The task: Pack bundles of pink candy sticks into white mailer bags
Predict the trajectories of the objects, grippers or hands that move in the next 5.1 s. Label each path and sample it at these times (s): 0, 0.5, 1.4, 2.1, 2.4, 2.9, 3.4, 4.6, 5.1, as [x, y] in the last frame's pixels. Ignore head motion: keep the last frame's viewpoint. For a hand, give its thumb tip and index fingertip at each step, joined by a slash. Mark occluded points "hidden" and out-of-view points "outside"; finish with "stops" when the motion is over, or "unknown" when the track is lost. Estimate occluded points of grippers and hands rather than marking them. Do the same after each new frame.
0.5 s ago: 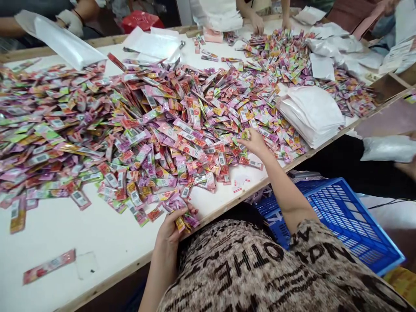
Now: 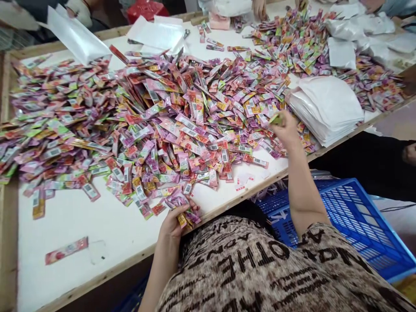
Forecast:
bundle of pink and purple candy sticks: [184, 209] [183, 210] [195, 204] [182, 207] [179, 210] [178, 209] [175, 213] [188, 208] [176, 209]
left hand: [189, 207]/[189, 198] [196, 205]/[192, 198] [207, 207]/[195, 189] [195, 211]/[188, 196] [195, 211]/[187, 198] [191, 206]/[185, 198] [184, 208]/[176, 197] [199, 219]/[191, 201] [189, 207]/[179, 202]
right hand: [264, 124]/[268, 119] [243, 153]/[244, 144] [194, 192]/[195, 189] [181, 199]/[183, 195] [171, 215]/[170, 189] [188, 224]/[184, 205] [208, 205]/[202, 192] [200, 213]/[199, 213] [221, 189]/[214, 187]

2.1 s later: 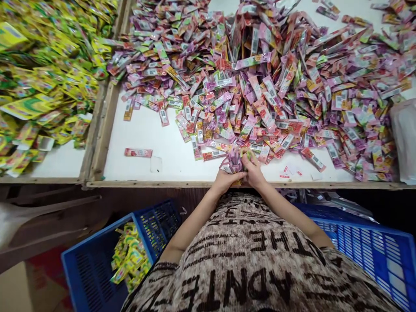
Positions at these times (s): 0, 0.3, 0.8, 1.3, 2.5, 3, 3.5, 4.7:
bundle of pink and purple candy sticks: [235, 164] [231, 165] [229, 164] [224, 166] [234, 168] [228, 163] [193, 159] [193, 162]
left hand: [246, 172]/[240, 158] [244, 172]/[238, 159] [243, 167]/[237, 158] [237, 165]/[229, 154] [244, 181]/[239, 164] [239, 167]/[230, 159] [202, 161]/[198, 159] [204, 162]/[201, 160]
right hand: [242, 156]/[238, 154] [232, 164]/[230, 144] [234, 180]/[234, 164] [250, 175]/[249, 161] [242, 178]/[240, 177] [273, 167]/[266, 161] [286, 137]/[294, 136] [317, 150]/[323, 147]

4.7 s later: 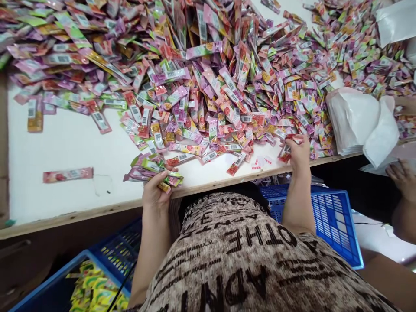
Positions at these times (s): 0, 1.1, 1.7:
right hand: [280, 138]/[285, 135] [223, 157]/[220, 160] [206, 156]/[205, 158]

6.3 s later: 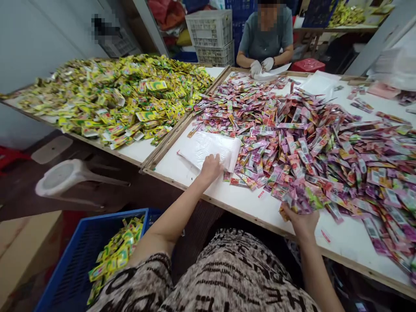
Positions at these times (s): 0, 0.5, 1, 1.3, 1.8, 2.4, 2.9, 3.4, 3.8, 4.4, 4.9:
bundle of pink and purple candy sticks: [302, 198] [377, 230] [303, 209] [279, 202] [284, 206] [282, 198] [275, 205] [283, 214] [288, 235] hidden hidden
white mailer bag: [207, 153] [245, 177] [247, 184] [254, 170] [284, 156] [287, 149] [277, 157] [286, 169] [289, 194] [279, 215] [280, 228]
left hand: [222, 165]/[219, 154] [258, 193]/[259, 189] [271, 194]/[271, 196] [273, 195]/[276, 193] [285, 199]/[284, 194] [273, 185]/[273, 182] [268, 191]/[265, 196] [276, 202]/[273, 204] [291, 243]/[288, 218] [281, 263]/[278, 235] [271, 224]/[273, 220]
right hand: [283, 200]/[295, 198] [329, 224]/[346, 223] unknown

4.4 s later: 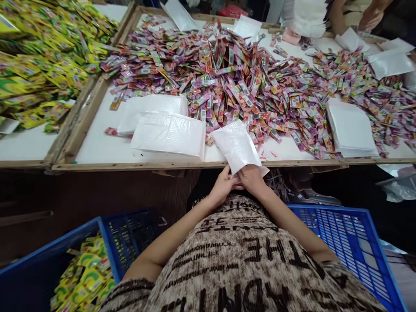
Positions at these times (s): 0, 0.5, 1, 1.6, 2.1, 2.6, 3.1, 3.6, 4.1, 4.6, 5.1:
white mailer bag: [238, 148] [241, 155] [248, 149] [258, 156] [256, 157] [263, 155] [275, 155] [260, 155] [258, 153] [236, 144] [233, 143]
left hand: [246, 177]/[241, 164] [232, 153]/[234, 153] [239, 176]/[252, 169] [244, 181]/[250, 170] [244, 178]/[248, 165] [241, 178]/[249, 171] [239, 178]/[250, 173] [237, 179]/[248, 170] [233, 180]/[244, 175] [222, 163]/[222, 165] [219, 158]/[213, 165]
right hand: [237, 169]/[235, 166] [242, 169]/[238, 163] [257, 177]/[251, 180] [254, 186]/[255, 188] [246, 183]/[244, 186] [263, 184]/[262, 183] [258, 186]/[260, 186] [302, 186]/[302, 187] [259, 147]/[252, 162] [248, 154]/[256, 157] [232, 155]/[241, 152]

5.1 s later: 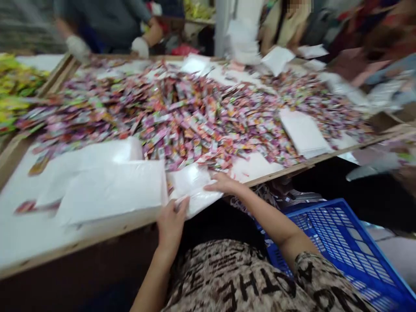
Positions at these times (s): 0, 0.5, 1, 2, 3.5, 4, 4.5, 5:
white mailer bag: [194, 187] [231, 185] [259, 139] [287, 91] [287, 91] [287, 91] [287, 91] hidden
small bundle of pink and red candy sticks: hidden hidden hidden [205, 149] [203, 176] [196, 180] [171, 183] [162, 185]
left hand: [190, 198]/[185, 209] [193, 200]/[191, 202] [193, 185]/[194, 184] [210, 158]/[211, 157] [208, 179]/[203, 173] [195, 179]/[195, 175] [179, 173]/[173, 181] [168, 175]/[164, 185]
right hand: [203, 191]/[212, 184] [237, 184]/[232, 182] unknown

